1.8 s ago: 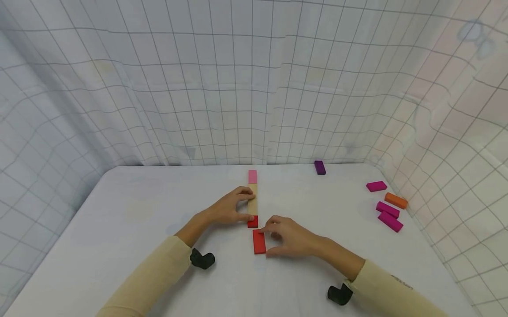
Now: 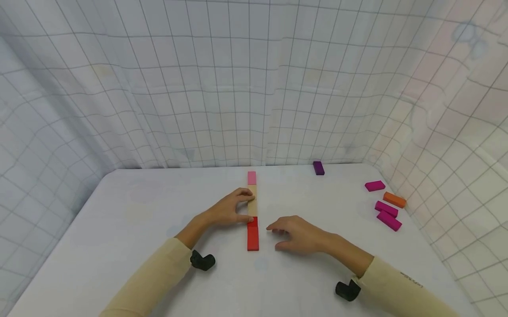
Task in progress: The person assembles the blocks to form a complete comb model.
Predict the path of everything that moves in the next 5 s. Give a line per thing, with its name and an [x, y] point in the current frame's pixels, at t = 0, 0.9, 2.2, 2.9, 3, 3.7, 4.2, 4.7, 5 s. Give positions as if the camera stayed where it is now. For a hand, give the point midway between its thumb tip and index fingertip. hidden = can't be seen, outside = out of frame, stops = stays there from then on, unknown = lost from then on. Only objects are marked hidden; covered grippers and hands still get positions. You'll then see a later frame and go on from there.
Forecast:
magenta block: [389, 220] hidden [375, 223] [347, 215] [344, 215] [321, 220] [304, 231] [285, 242] [269, 258]
right hand: [263, 238] [338, 214] [364, 224] [337, 216] [334, 215] [311, 221] [295, 232] [275, 244] [258, 259]

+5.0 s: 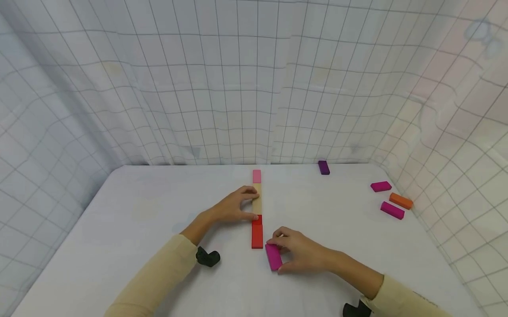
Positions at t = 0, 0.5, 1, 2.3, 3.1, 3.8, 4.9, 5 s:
magenta block: [274, 257] [261, 262] [260, 261] stops
right hand: [263, 258] [250, 263] [254, 267] [255, 263] [305, 202] [317, 172] stops

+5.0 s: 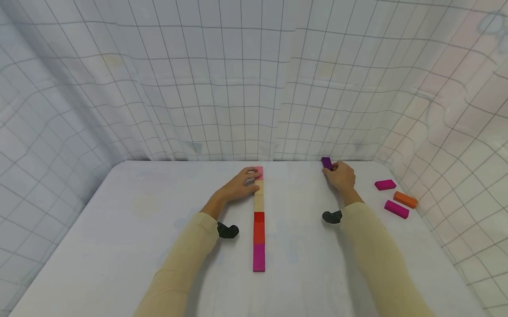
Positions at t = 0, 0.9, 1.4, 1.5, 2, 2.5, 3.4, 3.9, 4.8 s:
dark purple block: [327, 164] [320, 172] [299, 170] [295, 170] [278, 170] [273, 171] stops
right hand: [320, 168] [317, 173] [297, 172] [292, 171] [276, 170] [269, 170] [267, 169] [272, 167] [300, 170]

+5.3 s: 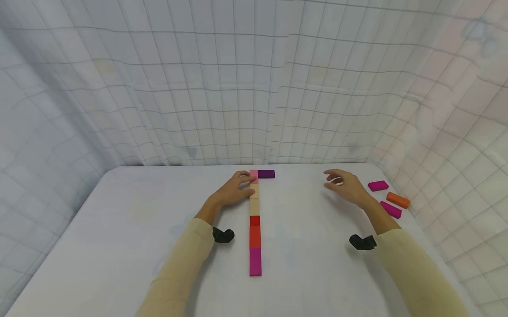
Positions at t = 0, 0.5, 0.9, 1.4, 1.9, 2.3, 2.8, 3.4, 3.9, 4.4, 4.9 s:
magenta block: [391, 210] [389, 208] [388, 208] [386, 207] [383, 205] [369, 200] [352, 195] [325, 189] [299, 185] [285, 184] [275, 184]
right hand: [317, 178] [344, 187] [365, 196] [368, 203] [370, 205] [356, 201] [340, 195] [313, 190] [289, 186] [274, 185] [264, 184]

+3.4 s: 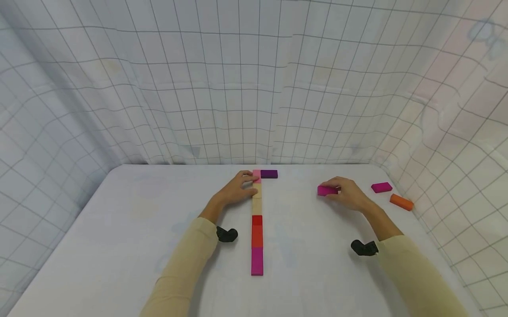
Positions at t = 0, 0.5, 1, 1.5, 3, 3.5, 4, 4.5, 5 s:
magenta block: [328, 190] [302, 185] [287, 184] [277, 184] [270, 184] stops
right hand: [316, 191] [292, 186] [277, 185] [266, 184] [259, 183] [262, 183] [277, 181] [302, 179] [346, 182]

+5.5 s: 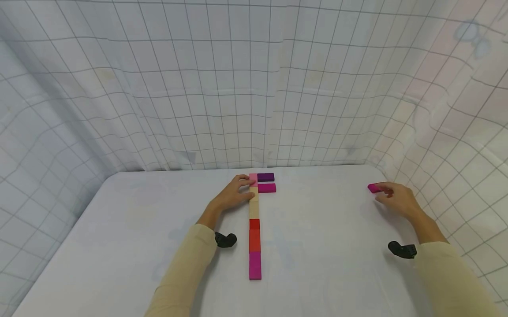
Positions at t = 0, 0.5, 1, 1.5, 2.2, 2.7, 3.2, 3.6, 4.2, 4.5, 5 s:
orange block: [395, 199] [393, 196] [385, 199] [380, 202] [365, 197] [341, 197] [318, 197] [304, 198] [281, 198] [274, 198] [268, 201]
left hand: [246, 187] [245, 187] [246, 188] [246, 188] [246, 188] [246, 188] [246, 187] [246, 187] [242, 187] [244, 195] [244, 201]
right hand: [367, 192] [375, 193] [368, 197] [365, 202] [350, 197] [327, 198] [305, 199] [290, 200] [268, 200] [261, 200] [255, 202]

